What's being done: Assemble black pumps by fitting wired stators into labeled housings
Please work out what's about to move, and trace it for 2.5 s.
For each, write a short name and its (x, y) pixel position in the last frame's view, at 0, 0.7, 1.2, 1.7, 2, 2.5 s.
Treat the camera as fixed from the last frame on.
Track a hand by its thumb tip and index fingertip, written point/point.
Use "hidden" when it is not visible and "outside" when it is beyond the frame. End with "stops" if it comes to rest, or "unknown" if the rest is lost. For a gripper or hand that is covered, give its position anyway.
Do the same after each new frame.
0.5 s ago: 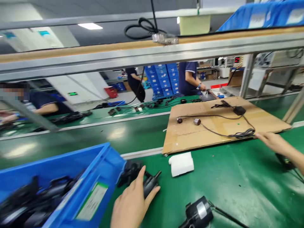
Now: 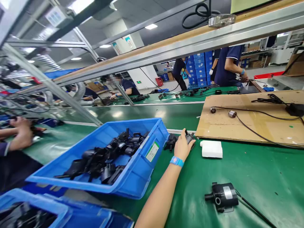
black pump housing with bracket: (171, 142) (170, 150) (212, 156) (210, 162) (209, 164) (184, 155)
left hand: (193, 141)/(184, 129) (173, 152)/(174, 145) (204, 145)/(212, 143) (197, 152)/(201, 151) (196, 151)/(201, 152) (183, 142)/(184, 148)

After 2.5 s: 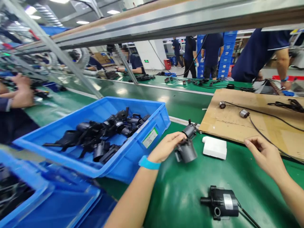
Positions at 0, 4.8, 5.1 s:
black pump housing with bracket: (186, 151) (175, 143) (175, 143)
round black pump housing: hidden (127, 114) (216, 156)
copper-wound stator with black cable: hidden (242, 167) (258, 164)
left hand: (187, 136)/(187, 142) (129, 109)/(124, 112) (221, 158)/(218, 158)
right hand: (244, 143)/(244, 144) (243, 176)/(243, 161) (258, 173)/(261, 156)

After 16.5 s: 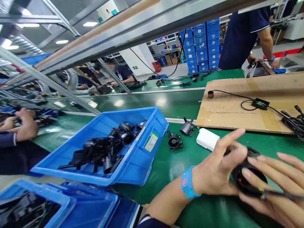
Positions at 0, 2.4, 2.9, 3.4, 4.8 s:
round black pump housing: (247, 171) (225, 159) (256, 214) (241, 180) (225, 178)
copper-wound stator with black cable: (252, 181) hidden hidden (276, 191) (234, 179)
left hand: (250, 184)/(244, 136) (230, 191)/(222, 206) outside (241, 203)/(236, 220) (241, 196)/(233, 169)

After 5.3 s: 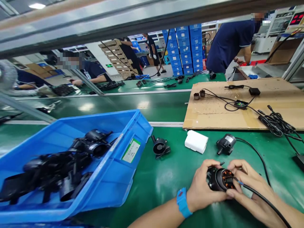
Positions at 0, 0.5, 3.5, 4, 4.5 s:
round black pump housing: (216, 178) (219, 185) (203, 107) (203, 111) (208, 107)
copper-wound stator with black cable: (226, 179) (228, 189) hidden hidden hidden
left hand: (233, 201)/(220, 167) (236, 213)/(222, 164) (201, 108)/(199, 105) (199, 115)/(196, 111) (237, 172)/(229, 140)
right hand: (230, 188)/(228, 184) (236, 196)/(228, 178) unknown

